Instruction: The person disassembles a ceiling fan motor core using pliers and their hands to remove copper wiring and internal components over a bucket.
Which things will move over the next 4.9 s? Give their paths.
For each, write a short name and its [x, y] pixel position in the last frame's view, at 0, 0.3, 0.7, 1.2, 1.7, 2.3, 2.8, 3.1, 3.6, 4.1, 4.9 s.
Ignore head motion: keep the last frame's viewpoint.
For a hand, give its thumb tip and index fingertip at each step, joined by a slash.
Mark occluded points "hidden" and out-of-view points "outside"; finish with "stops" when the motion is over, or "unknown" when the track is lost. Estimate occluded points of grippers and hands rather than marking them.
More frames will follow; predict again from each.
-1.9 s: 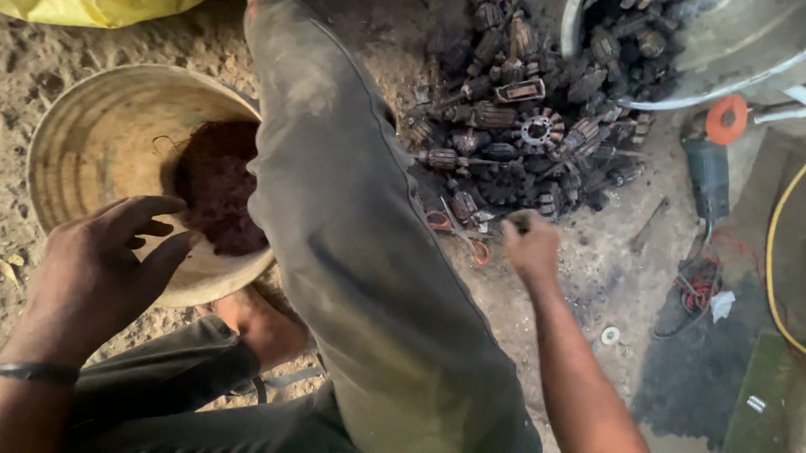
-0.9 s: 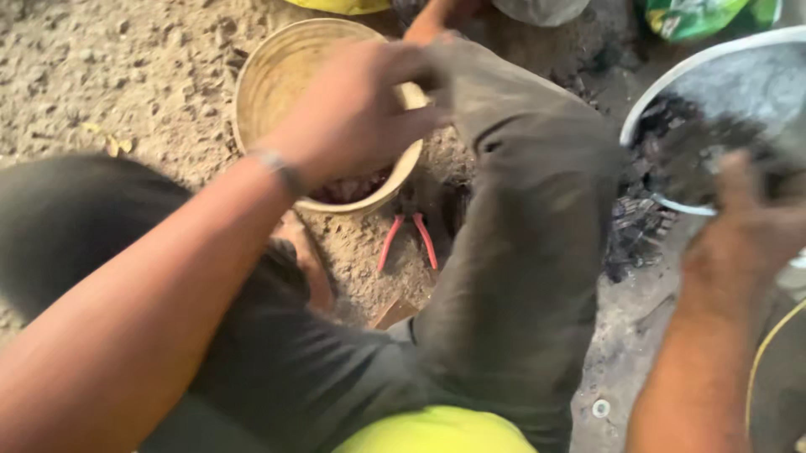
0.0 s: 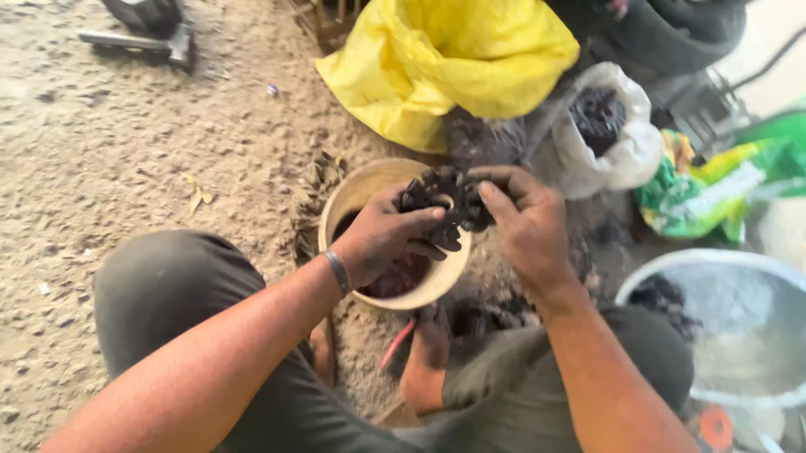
black fan motor core: [445, 205] [453, 217] [448, 219] [452, 234] [457, 230] [454, 213] [449, 210] [445, 210] [442, 214] [441, 217] [428, 197]
left hand: [444, 213]/[450, 198] [443, 219]/[451, 206] [451, 213]/[452, 209] [455, 231]/[459, 222] [449, 218]/[459, 215] [442, 200]/[453, 210] [447, 214]/[447, 196] [451, 220]/[448, 198] [452, 226]/[452, 204] [449, 222]/[446, 209] [430, 187]/[434, 183]
right hand: [481, 189]/[468, 179] [484, 208]/[476, 195] [474, 207]/[468, 197] [465, 219]/[468, 222] [478, 214]/[469, 211] [479, 222]/[471, 204] [485, 219]/[480, 213] [475, 222]/[478, 210] [476, 219]/[479, 202] [476, 223]/[483, 220] [480, 228]/[492, 222]

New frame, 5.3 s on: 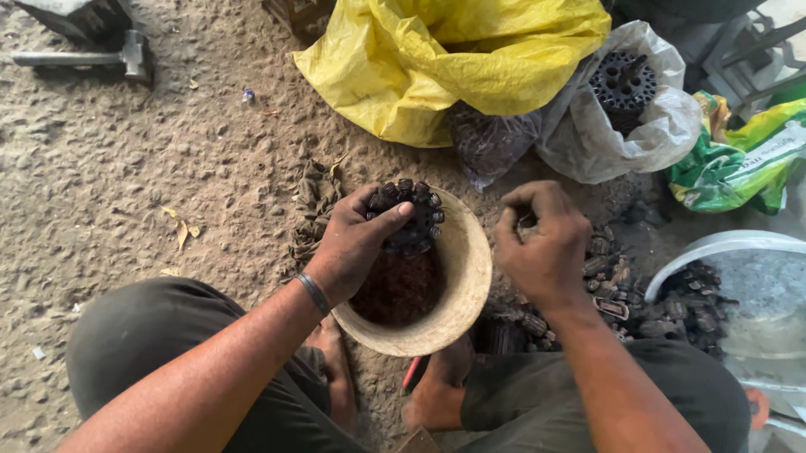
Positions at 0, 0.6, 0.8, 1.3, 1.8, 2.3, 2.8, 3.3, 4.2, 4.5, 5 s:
thin copper wire strand: [494, 218] [462, 227] [458, 236] [482, 218] [455, 234] [471, 218] [457, 228] [468, 244] [451, 235] [485, 213] [459, 239]
right hand: [509, 210]/[517, 203] [468, 238]/[467, 228] [462, 261]/[469, 246] [486, 224]/[495, 192] [466, 249]/[465, 241] [476, 221]/[492, 221] [461, 236]/[465, 228] [480, 240]/[476, 240] [476, 235]/[460, 217] [510, 206]/[498, 200] [462, 237]/[458, 216]

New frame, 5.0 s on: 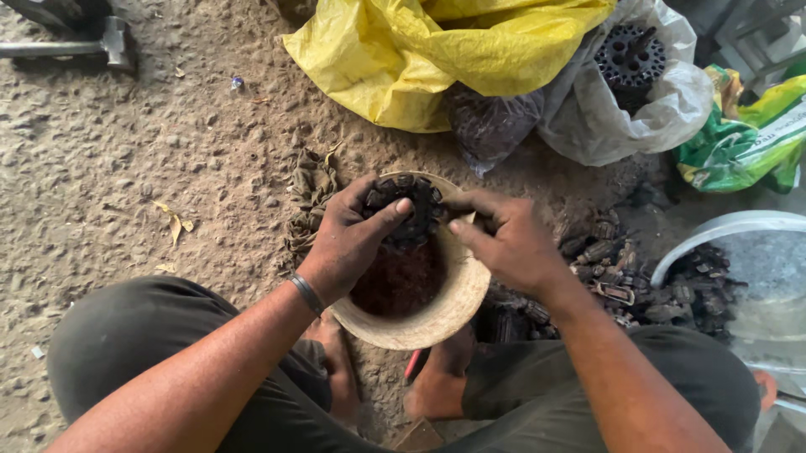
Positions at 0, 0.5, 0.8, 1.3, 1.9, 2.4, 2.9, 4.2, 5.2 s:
thin copper wire strand: [458, 232] [474, 212] [473, 220] [464, 218] [468, 212] [461, 225] [457, 231] [458, 214] [455, 212]
right hand: [461, 230]/[456, 208] [493, 204]/[492, 205] [487, 207]/[490, 182] [473, 211]/[476, 206] [488, 209]/[490, 178] [471, 227]/[473, 218] [472, 224]/[464, 192] [466, 210]/[468, 205] [466, 216]/[467, 207]

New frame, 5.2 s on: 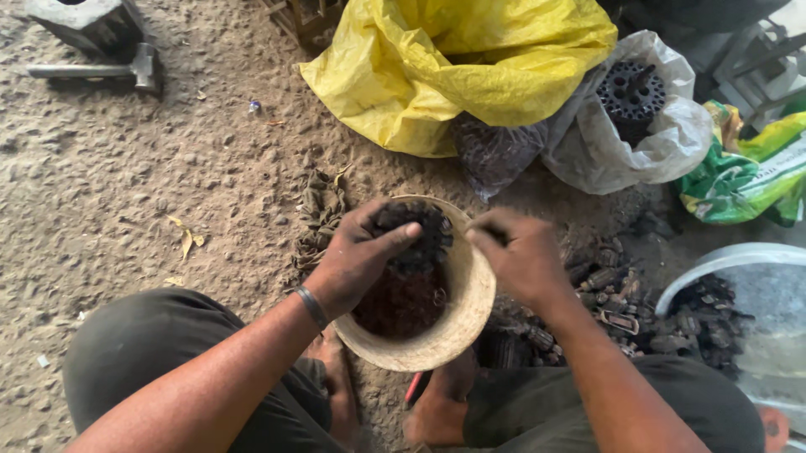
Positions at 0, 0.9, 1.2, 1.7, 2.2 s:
thin copper wire strand: [463, 234] [465, 228] [480, 230] [457, 259] [481, 241]
right hand: [475, 238]/[475, 229] [473, 228]/[474, 223] [500, 228]/[498, 223] [470, 258]/[471, 243] [496, 242]/[498, 238]

